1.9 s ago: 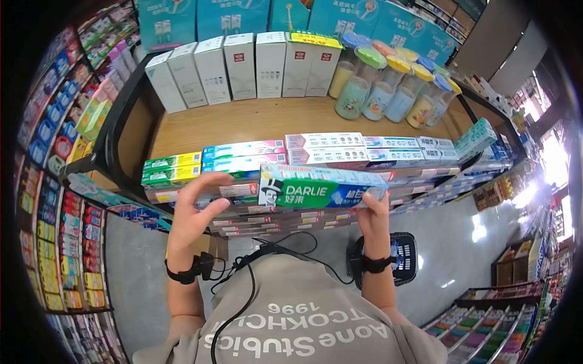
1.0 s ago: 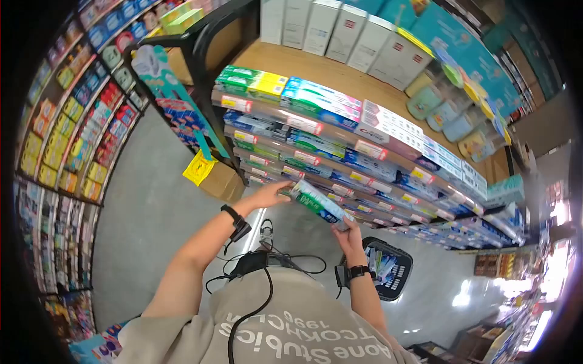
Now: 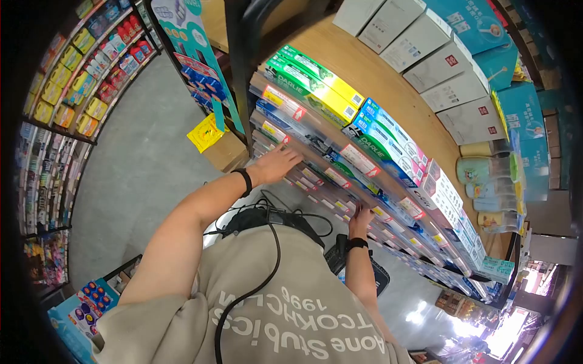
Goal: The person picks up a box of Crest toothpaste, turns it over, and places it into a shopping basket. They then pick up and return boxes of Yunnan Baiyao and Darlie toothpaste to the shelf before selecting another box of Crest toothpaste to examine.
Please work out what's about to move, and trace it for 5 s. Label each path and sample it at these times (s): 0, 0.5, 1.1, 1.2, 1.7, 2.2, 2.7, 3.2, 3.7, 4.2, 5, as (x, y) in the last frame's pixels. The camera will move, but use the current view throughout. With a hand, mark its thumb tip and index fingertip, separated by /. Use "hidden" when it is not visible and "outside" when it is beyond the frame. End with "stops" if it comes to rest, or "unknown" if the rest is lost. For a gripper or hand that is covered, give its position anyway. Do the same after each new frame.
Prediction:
left hand: (285, 171)/(300, 158) (292, 173)/(305, 161) (315, 169)/(317, 167) (315, 166)/(317, 166) (315, 169)/(318, 164) (316, 167)/(322, 163) (315, 170)/(314, 168) (318, 169)/(322, 160) (315, 173)/(321, 158) (319, 172)/(319, 164) (244, 194)/(249, 192)
right hand: (364, 201)/(367, 199) (357, 200)/(361, 196) (346, 198)/(361, 196) (345, 199)/(359, 197) (348, 205)/(361, 200) (348, 207)/(360, 200) (350, 212)/(358, 203) (349, 241)/(356, 235) (340, 256)/(344, 253) (339, 251)/(343, 249) (324, 279)/(323, 280)

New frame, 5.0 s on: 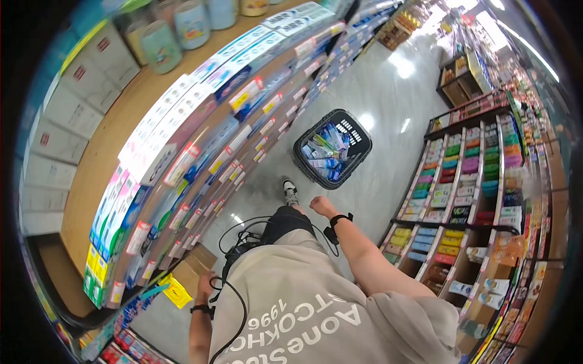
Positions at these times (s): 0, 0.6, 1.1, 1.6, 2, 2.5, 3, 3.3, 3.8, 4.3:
blue and white Crest toothpaste box: hidden (334, 162) (330, 161) (335, 157) (331, 150) (296, 255) (335, 306) (358, 298) (366, 273) (369, 267)
left hand: (216, 278)/(214, 272) (224, 231)/(223, 231) (278, 168)/(273, 168) (275, 153)/(272, 158) (271, 220)/(264, 213) (285, 307)/(274, 299) (305, 322)/(296, 325) (324, 312)/(302, 309) (340, 295)/(326, 282) (344, 292)/(333, 278)
right hand: (310, 206)/(312, 205) (340, 182)/(340, 182) (332, 174)/(337, 172) (334, 169)/(339, 171) (338, 160)/(345, 156) (336, 230)/(330, 235) (373, 269)/(350, 260) (408, 291)/(384, 270) (391, 264)/(384, 245) (387, 258)/(382, 240)

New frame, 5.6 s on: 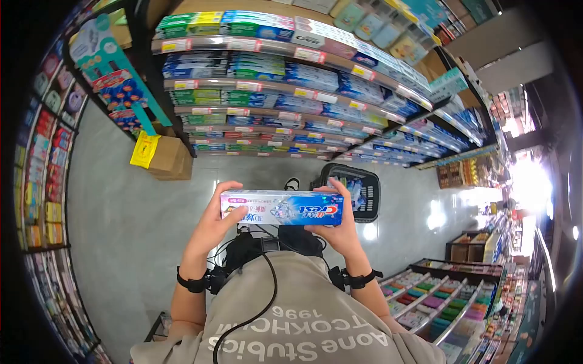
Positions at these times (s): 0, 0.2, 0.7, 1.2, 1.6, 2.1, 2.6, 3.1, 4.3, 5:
blue and white Crest toothpaste box: (281, 207) (281, 194) (310, 201) (296, 161) (363, 186) (492, 246) (259, 247) (361, 217) (326, 208) (341, 215)
left hand: (246, 209)/(241, 186) (239, 214)/(234, 183) (302, 228)/(303, 192) (300, 186)/(288, 154) (286, 212)/(277, 151) (262, 217)/(264, 185) (258, 196)/(266, 185) (259, 203)/(263, 182) (282, 215)/(287, 175) (302, 210)/(314, 175)
right hand: (305, 230)/(332, 179) (305, 206)/(349, 160) (320, 184)/(321, 167) (310, 204)/(337, 169) (412, 170)/(427, 153) (485, 218)/(494, 196) (297, 271)/(294, 226) (397, 237)/(409, 213) (354, 229)/(360, 209) (358, 240)/(369, 221)

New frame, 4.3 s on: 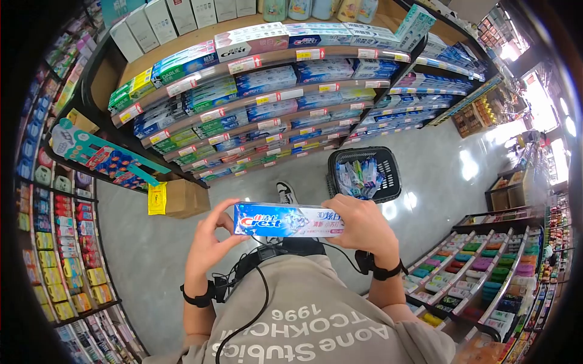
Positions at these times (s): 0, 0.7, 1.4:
blue and white Crest toothpaste box: (288, 220) (309, 222) (283, 218)
left hand: (246, 238)/(238, 200) (265, 228)/(265, 190) (246, 237)/(230, 193)
right hand: (330, 232)/(328, 210) (341, 242)/(348, 219) (319, 236)/(323, 210)

